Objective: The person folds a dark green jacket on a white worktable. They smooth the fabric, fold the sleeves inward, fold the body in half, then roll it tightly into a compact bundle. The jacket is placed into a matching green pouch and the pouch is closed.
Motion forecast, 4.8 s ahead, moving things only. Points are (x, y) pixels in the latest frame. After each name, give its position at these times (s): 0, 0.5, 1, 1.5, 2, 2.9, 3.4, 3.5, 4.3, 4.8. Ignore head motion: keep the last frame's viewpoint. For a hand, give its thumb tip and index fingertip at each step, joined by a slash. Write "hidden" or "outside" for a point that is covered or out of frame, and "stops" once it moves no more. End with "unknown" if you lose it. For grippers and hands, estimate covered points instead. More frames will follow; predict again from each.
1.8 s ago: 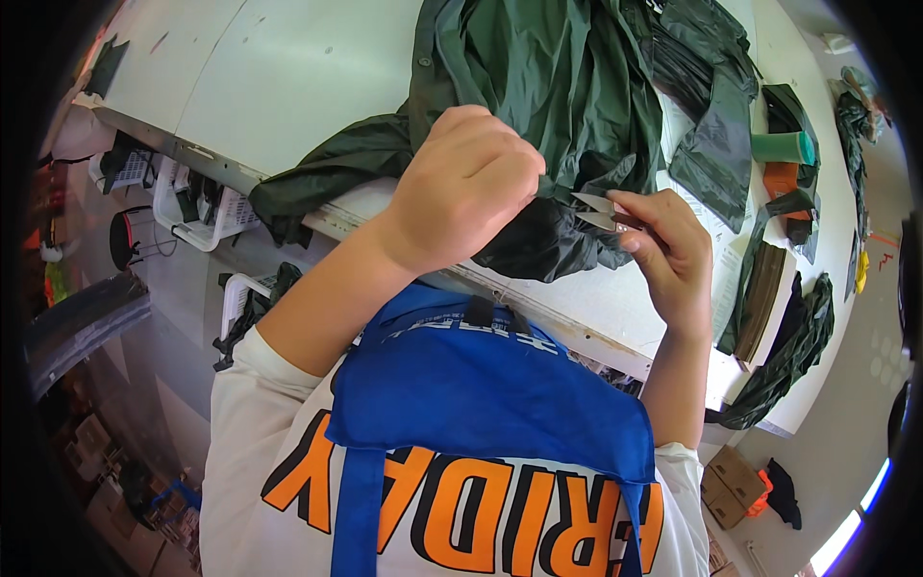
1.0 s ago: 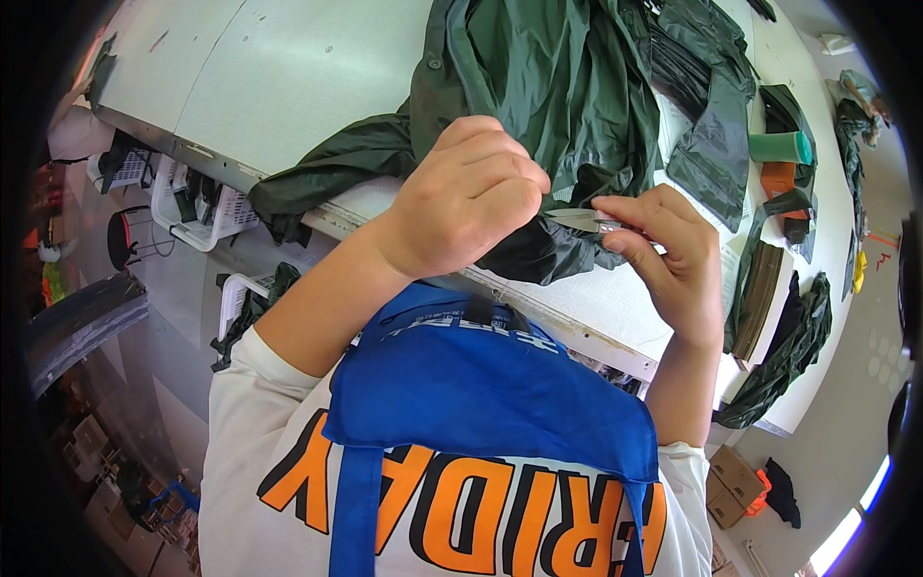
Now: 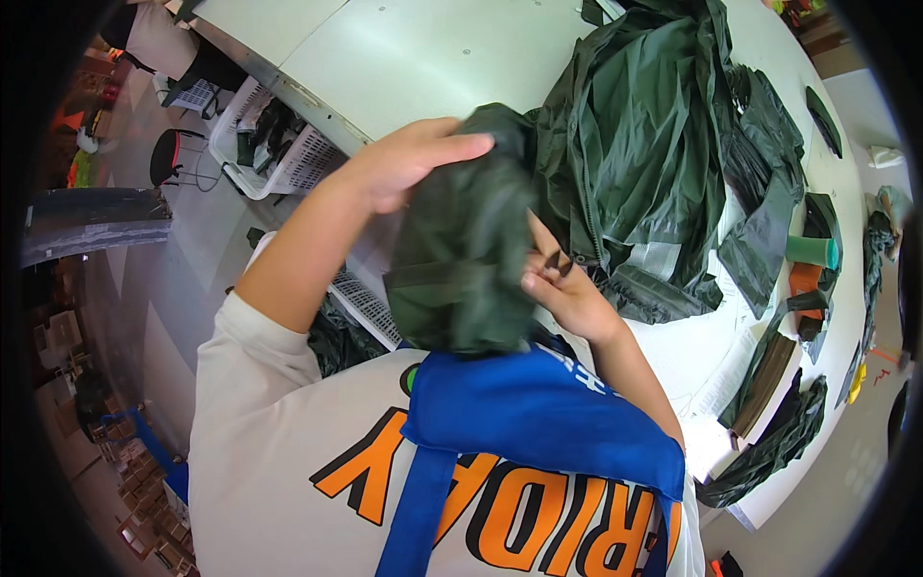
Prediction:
dark green jacket: (606, 166) (615, 179) (642, 167) (664, 149) (709, 157) (714, 160) (719, 169) (721, 170) (690, 153) (667, 153)
metal thread snips: (555, 265) (640, 268) (670, 273) (703, 280) (739, 289) (691, 336) (710, 294) (710, 290) (658, 300) (629, 306)
left hand: (486, 137)/(492, 148) (505, 148)/(498, 133) (515, 217)/(495, 158) (667, 217)/(670, 212) (687, 150)/(703, 181) (691, 190)/(698, 181) (693, 196)/(707, 192) (696, 201)/(703, 197) (647, 288)/(676, 236) (520, 149)/(522, 145)
right hand: (529, 279)/(525, 222) (609, 276)/(585, 268) (703, 236)/(692, 219) (693, 245)/(678, 216) (732, 314)/(742, 258) (682, 299)/(695, 290) (677, 305)/(732, 288) (676, 303)/(730, 286) (652, 245)/(672, 246) (606, 274)/(631, 283)

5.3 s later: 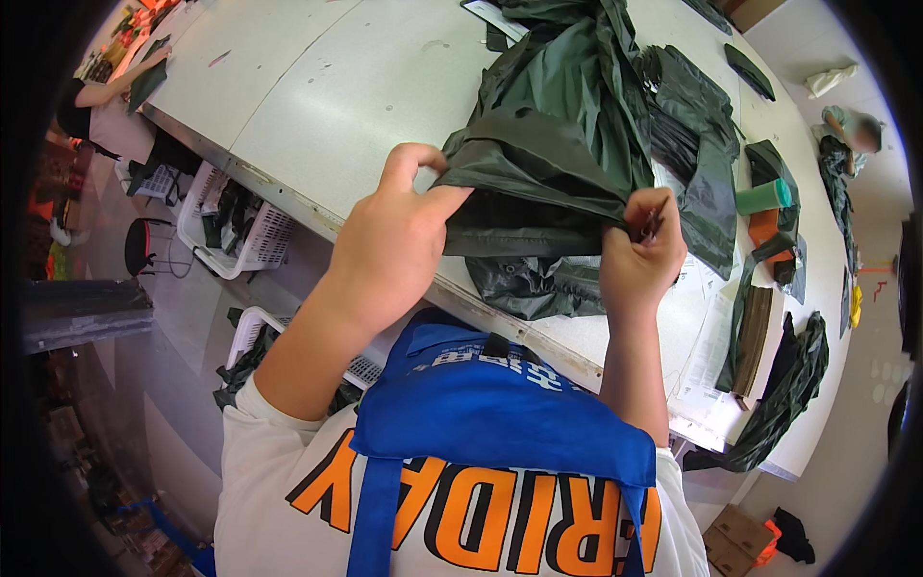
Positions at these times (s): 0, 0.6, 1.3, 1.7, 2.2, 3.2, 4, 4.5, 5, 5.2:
dark green jacket: (555, 151) (553, 162) (547, 155) (541, 157) (537, 159) (541, 159) (537, 160) (537, 162) (537, 164) (522, 160)
metal thread snips: (652, 225) (680, 285) (612, 335) (636, 241) (639, 245) (633, 230) (683, 245) (690, 236) (690, 261) (607, 199)
left hand: (427, 221)/(456, 189) (520, 250)/(560, 197) (596, 241)/(596, 218) (551, 252)/(586, 224) (554, 251)/(585, 230) (555, 259)/(589, 234) (550, 254)/(582, 227) unknown
right hand: (611, 223)/(623, 218) (665, 277)/(657, 272) (585, 308)/(580, 292) (623, 249)/(635, 232) (602, 235)/(610, 232) (608, 226)/(610, 218) (639, 249)/(643, 240) (661, 242)/(656, 256) (677, 267)/(668, 257) (598, 201)/(582, 202)

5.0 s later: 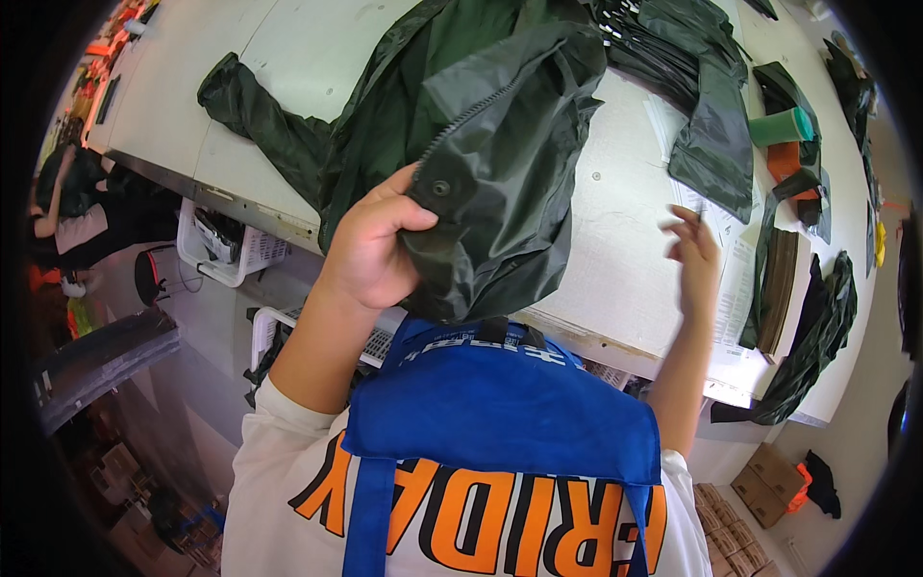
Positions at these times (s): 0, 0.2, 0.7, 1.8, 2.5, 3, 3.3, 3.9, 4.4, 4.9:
dark green jacket: (461, 137) (462, 124) (458, 148) (487, 120) (505, 110) (499, 131) (494, 148) (504, 146) (498, 151) (458, 116)
metal thread snips: (699, 213) (591, 146) (635, 212) (663, 157) (654, 198) (622, 222) (626, 214) (624, 137) (672, 130) (551, 124)
left hand: (425, 217)/(465, 163) (402, 200)/(452, 152) (360, 261)/(350, 247) (419, 103)/(439, 95) (383, 102)/(363, 87) (553, 110)/(577, 97) (584, 103)/(581, 105) (586, 101)/(587, 75) (568, 94)/(574, 84) (414, 8)/(411, 18)
right hand: (683, 222)/(673, 210) (580, 150)/(560, 152) (606, 218)/(613, 211) (635, 160)/(635, 151) (624, 178)/(615, 168) (595, 198)/(588, 198) (606, 198)/(593, 194) (623, 156)/(633, 129) (661, 135)/(665, 127) (541, 123)/(513, 122)

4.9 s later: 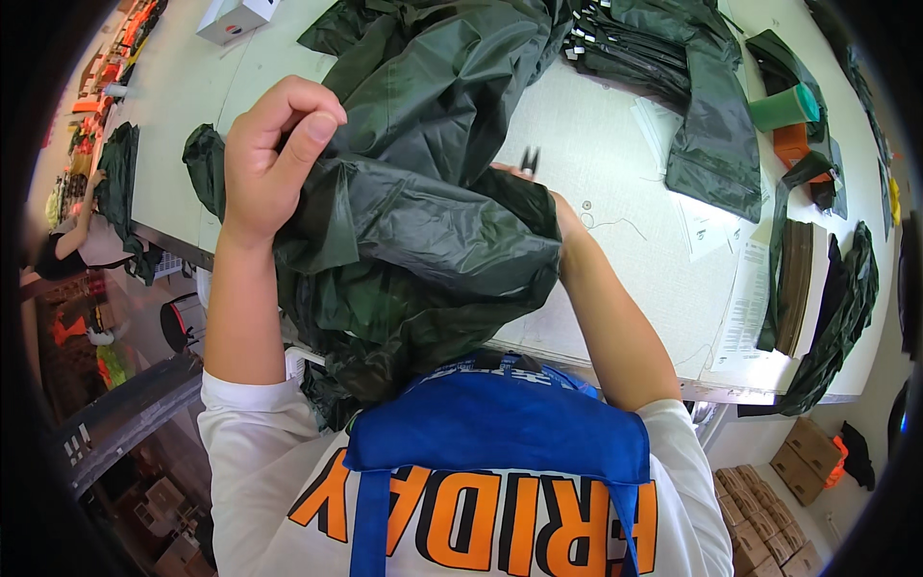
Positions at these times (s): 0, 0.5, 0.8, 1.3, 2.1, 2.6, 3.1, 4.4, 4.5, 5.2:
dark green jacket: (418, 195) (415, 191) (438, 231) (462, 213) (430, 231) (439, 236) (442, 281) (438, 290) (437, 290) (443, 300)
metal thread snips: (529, 164) (541, 188) (578, 355) (601, 356) hidden hidden (664, 376) (622, 416) (622, 425) (623, 384)
left hand: (322, 120)/(330, 120) (318, 95)/(325, 105) (474, 181)/(483, 143) (516, 237)/(544, 222) (600, 335)/(613, 315) (564, 300)/(619, 292) (501, 272)/(576, 302) (566, 393)/(579, 377) (565, 391)/(577, 376) (568, 402)/(578, 383)
right hand: (518, 166)/(489, 168) (528, 223)/(538, 218) (552, 346)/(556, 346) (618, 331)/(598, 347) (575, 344)/(590, 312) (592, 348)/(589, 331) (639, 374)/(610, 334) (607, 398)/(610, 392) (604, 405)/(606, 403) (613, 399)/(640, 374)

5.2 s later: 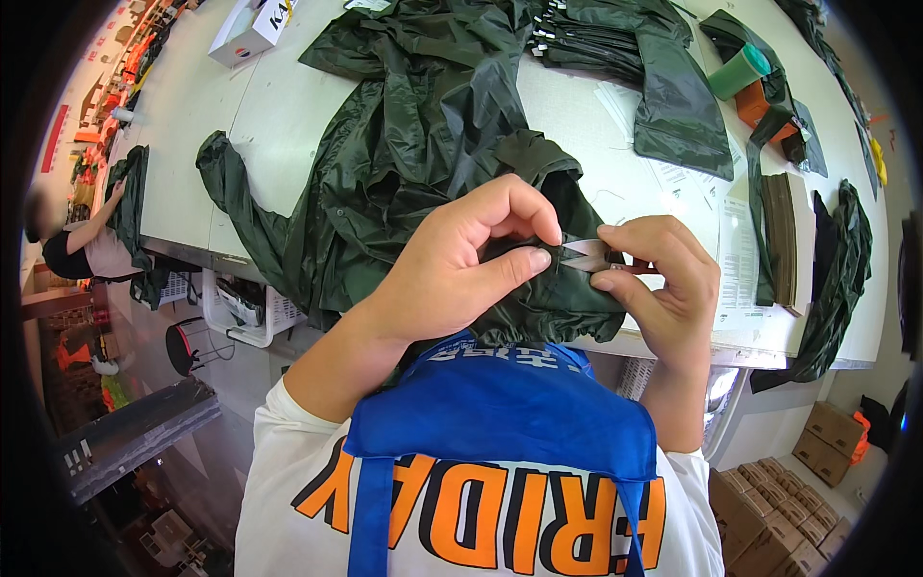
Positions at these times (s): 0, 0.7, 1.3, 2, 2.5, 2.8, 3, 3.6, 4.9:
dark green jacket: (425, 166) (423, 162) (419, 156) (407, 131) (428, 189) (418, 190) (434, 179) (547, 147) (423, 171)
metal thread snips: (598, 255) (644, 247) (673, 273) (623, 249) (603, 257) (511, 265) hidden hidden (435, 118)
left hand: (545, 264)/(548, 237) (537, 264)/(553, 231) (509, 242)/(516, 218) (480, 222)/(472, 175) (347, 289)/(329, 249) (342, 267)/(333, 253) (398, 275)/(383, 262) (390, 244)/(381, 227) (406, 277)/(408, 245)
right hand: (594, 278)/(609, 236) (605, 288)/(636, 216) (610, 247)/(646, 261) (594, 246)/(614, 249) (610, 252)/(599, 257) (516, 242)/(506, 249) (571, 137)/(565, 142) (509, 232)/(513, 224) (415, 152)/(402, 147)

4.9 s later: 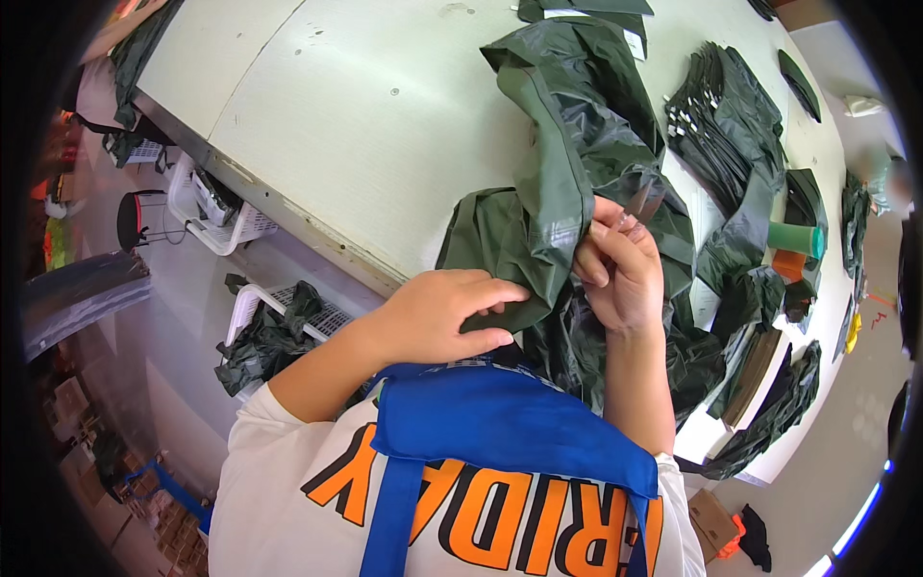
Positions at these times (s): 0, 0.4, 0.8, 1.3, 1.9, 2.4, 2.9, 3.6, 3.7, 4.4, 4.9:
dark green jacket: (584, 245) (591, 236) (705, 231) (667, 207) (610, 250) (614, 262) (596, 207) (532, 266) (525, 275) (543, 259) (542, 261)
metal thread snips: (636, 211) (728, 229) hidden (853, 436) (895, 377) hidden hidden (548, 239) (556, 237) (568, 192) (543, 192)
left hand: (502, 334)/(518, 301) (499, 238)/(496, 213) (554, 98)/(520, 49) (499, 74)/(492, 42) (403, 210)/(409, 139) (435, 176)/(481, 152) (434, 128)/(461, 109) (462, 198)/(491, 182) (466, 198)/(499, 189) (485, 176)/(509, 189) (490, 179)/(509, 200)
right hand: (593, 225)/(578, 206) (693, 256)/(699, 232) (871, 415)/(877, 398) (849, 419)/(850, 411) (888, 363)/(890, 347) (876, 331)/(872, 322) unknown

